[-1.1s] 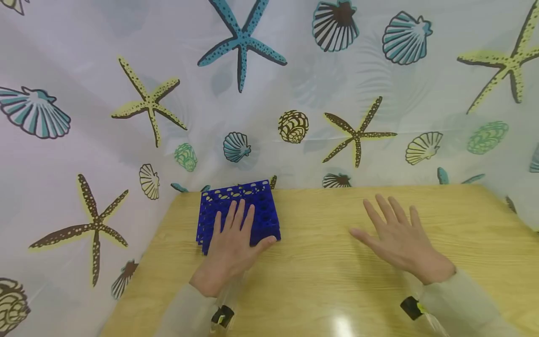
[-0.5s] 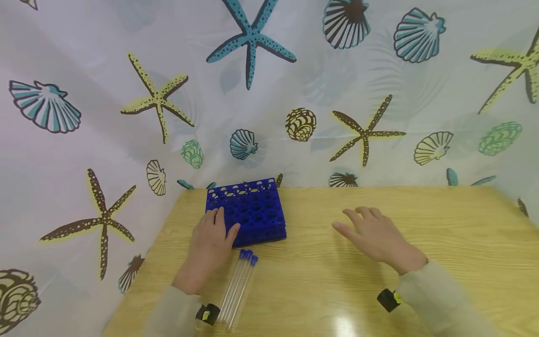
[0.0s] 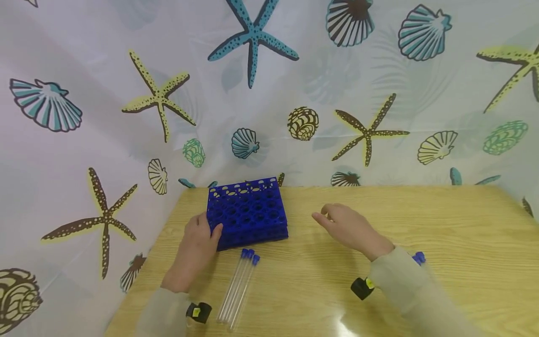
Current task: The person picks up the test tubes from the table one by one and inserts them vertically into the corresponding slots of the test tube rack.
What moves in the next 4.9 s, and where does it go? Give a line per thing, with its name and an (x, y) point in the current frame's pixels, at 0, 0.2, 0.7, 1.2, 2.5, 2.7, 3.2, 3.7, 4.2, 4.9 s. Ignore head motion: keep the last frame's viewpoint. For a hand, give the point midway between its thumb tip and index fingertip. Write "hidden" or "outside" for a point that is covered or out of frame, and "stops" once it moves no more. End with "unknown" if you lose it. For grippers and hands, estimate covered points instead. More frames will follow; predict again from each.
blue test tube rack: (248, 213) (248, 213) (247, 213) (247, 212) (275, 208) (282, 209) (294, 208) (307, 209) (320, 210) (337, 212)
left hand: (217, 216) (213, 219) (219, 223) (222, 224) (248, 222) (254, 222) (265, 217) (276, 215) (289, 214) (304, 216)
right hand: (316, 213) (304, 214) (285, 218) (283, 221) (309, 215) (315, 218) (327, 220) (342, 223) (357, 226) (372, 230)

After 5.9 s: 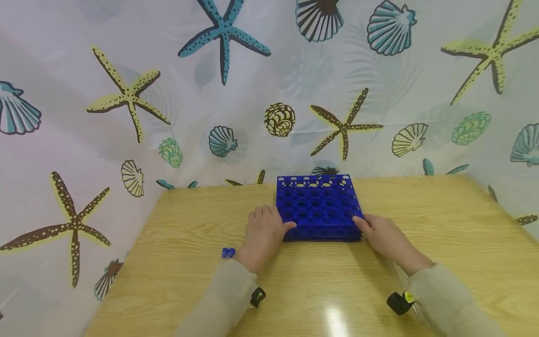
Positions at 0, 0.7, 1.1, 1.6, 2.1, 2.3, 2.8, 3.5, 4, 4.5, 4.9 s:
clear test tube with blue cap: (414, 281) (414, 281) (414, 281) (414, 281) (414, 281) (414, 281) (414, 281) (414, 281) (417, 283) (420, 279) (417, 267)
right hand: (352, 222) (352, 222) (352, 222) (353, 223) (355, 222) (362, 217) (386, 226) (398, 247) (399, 250) (400, 247) (396, 235)

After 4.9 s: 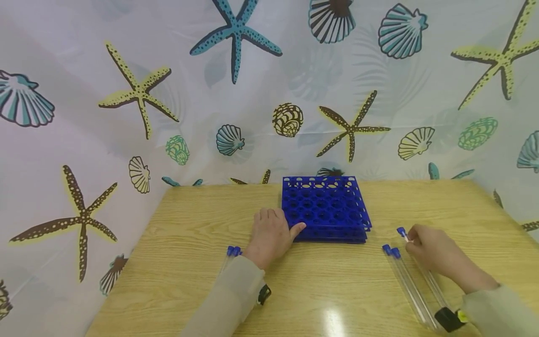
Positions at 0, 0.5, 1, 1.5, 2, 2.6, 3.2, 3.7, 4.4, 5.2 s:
clear test tube with blue cap: (424, 270) (406, 249) (393, 226) (382, 209) (378, 199) (373, 203) (369, 208) stops
right hand: (403, 237) (388, 218) (382, 201) (380, 190) (380, 183) (374, 188) (370, 195) (368, 200) (368, 200) (385, 212)

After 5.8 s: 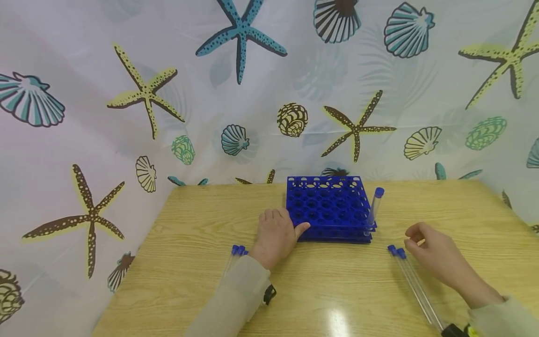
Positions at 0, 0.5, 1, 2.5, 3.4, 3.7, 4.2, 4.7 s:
clear test tube with blue cap: (422, 291) (422, 291) (422, 291) (424, 286) (423, 268) (416, 252) (406, 229) (395, 204)
right hand: (400, 234) (400, 254) (402, 260) (405, 255) (402, 234) (400, 222) (398, 205) (395, 187)

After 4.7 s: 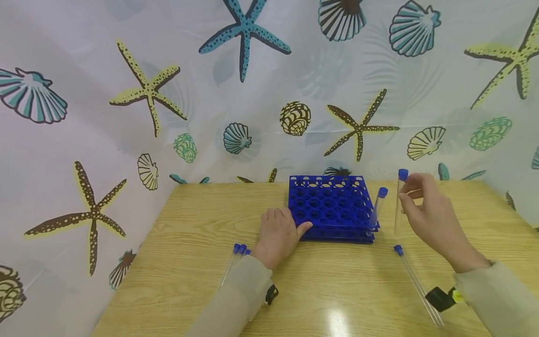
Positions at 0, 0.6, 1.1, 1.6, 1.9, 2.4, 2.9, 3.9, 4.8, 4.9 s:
clear test tube with blue cap: (399, 204) (384, 184) (379, 187) (376, 192) (374, 194) (373, 198) stops
right hand: (399, 188) (388, 171) (382, 174) (380, 180) (381, 184) (376, 189) (375, 190) (385, 212) (398, 241) (398, 244)

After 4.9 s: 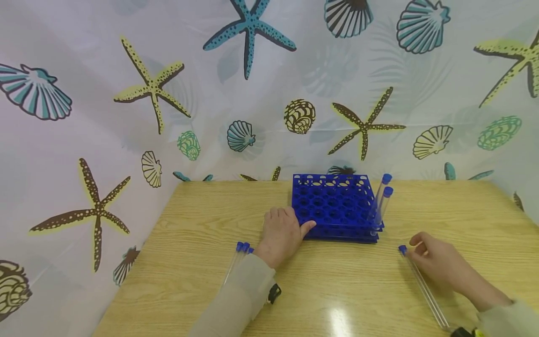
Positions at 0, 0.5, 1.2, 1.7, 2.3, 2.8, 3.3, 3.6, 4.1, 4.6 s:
clear test tube with blue cap: (424, 288) (425, 288) (426, 286) (420, 272) (413, 255) (408, 233) (400, 204) (395, 189) (384, 175) (378, 176)
right hand: (403, 244) (406, 258) (408, 256) (404, 243) (399, 226) (394, 207) (396, 185) (393, 172) (389, 161) (383, 165)

